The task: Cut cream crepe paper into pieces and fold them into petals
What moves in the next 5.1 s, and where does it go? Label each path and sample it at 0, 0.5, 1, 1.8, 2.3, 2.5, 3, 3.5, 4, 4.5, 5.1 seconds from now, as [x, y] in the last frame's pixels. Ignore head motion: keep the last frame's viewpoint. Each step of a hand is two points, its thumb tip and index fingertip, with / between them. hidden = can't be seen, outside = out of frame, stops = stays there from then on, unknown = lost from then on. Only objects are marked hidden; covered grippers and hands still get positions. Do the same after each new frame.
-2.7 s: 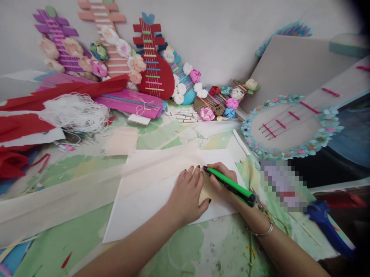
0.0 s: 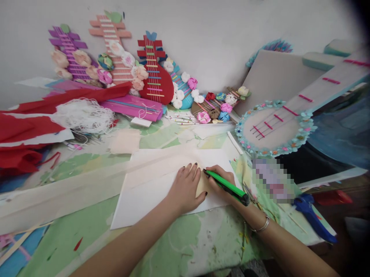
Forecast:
green utility knife: [227, 186] [228, 189] [231, 192] [233, 195] [235, 196] [235, 196] [234, 196] [236, 198] [237, 201] [238, 202] [241, 208]
right hand: [208, 177]/[206, 169] [212, 179]/[209, 172] [214, 182]/[209, 176] [217, 185]/[212, 179] [218, 186]/[213, 178] [218, 186]/[214, 180] [221, 187]/[214, 180] [219, 189]/[214, 181] [221, 191]/[217, 182] [226, 198]/[220, 190] [222, 198]/[217, 187]

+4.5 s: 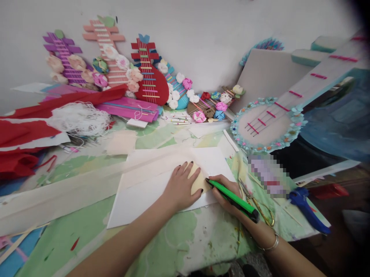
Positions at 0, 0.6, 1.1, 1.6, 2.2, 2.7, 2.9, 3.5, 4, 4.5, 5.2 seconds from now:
green utility knife: [232, 198] [235, 203] [240, 209] [242, 211] [244, 216] [246, 212] [238, 197] [216, 172] [216, 171] [215, 172] [216, 177]
right hand: [220, 194]/[215, 187] [217, 194]/[212, 184] [221, 196]/[215, 188] [223, 198]/[217, 190] [224, 201]/[218, 193] [225, 200]/[220, 192] [220, 186]/[215, 179] [201, 166]/[199, 160] [201, 166]/[200, 160] [200, 166]/[199, 160] [202, 170]/[200, 164]

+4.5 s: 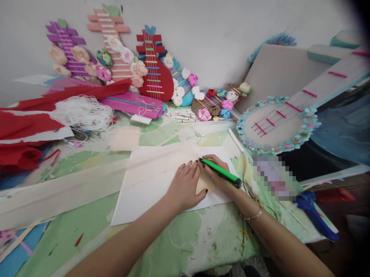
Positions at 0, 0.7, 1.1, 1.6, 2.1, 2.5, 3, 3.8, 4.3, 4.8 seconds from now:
green utility knife: [220, 172] [222, 177] [227, 185] [234, 196] [239, 205] [248, 215] [252, 220] [216, 154] stops
right hand: [205, 165]/[204, 159] [207, 170]/[205, 163] [212, 177]/[208, 170] [219, 185]/[213, 178] [222, 193]/[217, 183] [228, 201]/[221, 191] [230, 205]/[223, 195] [201, 150]/[200, 146] stops

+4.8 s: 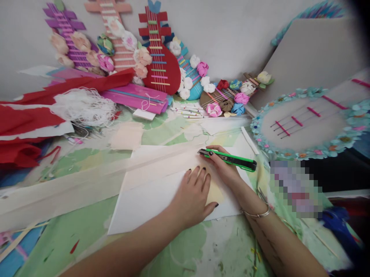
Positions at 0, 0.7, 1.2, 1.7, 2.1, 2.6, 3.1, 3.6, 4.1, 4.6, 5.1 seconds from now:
green utility knife: [228, 158] [221, 158] [226, 153] [214, 158] [214, 158] [222, 153] [214, 157] stops
right hand: [211, 153]/[209, 149] [211, 157]/[210, 155] [215, 152]/[220, 151] [207, 158]/[208, 160] [205, 159]/[207, 160] [217, 151]/[217, 150] [206, 160]/[210, 159] stops

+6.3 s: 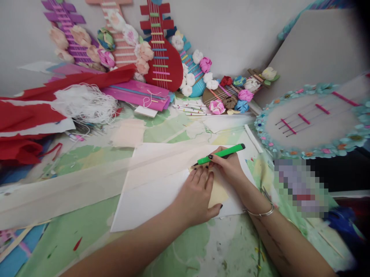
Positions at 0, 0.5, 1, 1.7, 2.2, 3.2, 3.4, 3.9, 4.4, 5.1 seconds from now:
green utility knife: [219, 154] [220, 154] [222, 154] [226, 153] [228, 152] [233, 151] [234, 151] stops
right hand: [210, 156]/[214, 157] [211, 155]/[214, 157] [212, 155]/[216, 157] [216, 154]/[219, 156] [218, 154]/[221, 155] [223, 152]/[227, 154] [224, 152]/[228, 154] [225, 151]/[228, 153] [225, 151]/[228, 152] [227, 150]/[232, 153]

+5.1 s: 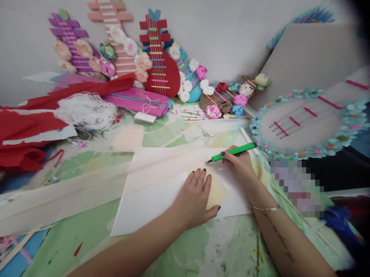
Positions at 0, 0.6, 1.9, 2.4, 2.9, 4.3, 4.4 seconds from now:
green utility knife: [233, 152] [242, 161] [246, 166] stops
pale yellow paper template: [214, 192] [204, 158] [172, 140] stops
left hand: [219, 207]/[210, 177] [195, 168]/[191, 173] [213, 196]/[209, 202] [218, 196]/[217, 199] [220, 195]/[219, 197] [219, 193]/[221, 195] [219, 193]/[222, 195]
right hand: [223, 153]/[229, 155] [231, 157]/[232, 154] [226, 179]/[223, 183] [228, 180]/[231, 189] [234, 202]/[228, 192] [234, 192]/[231, 194] [235, 192]/[233, 194]

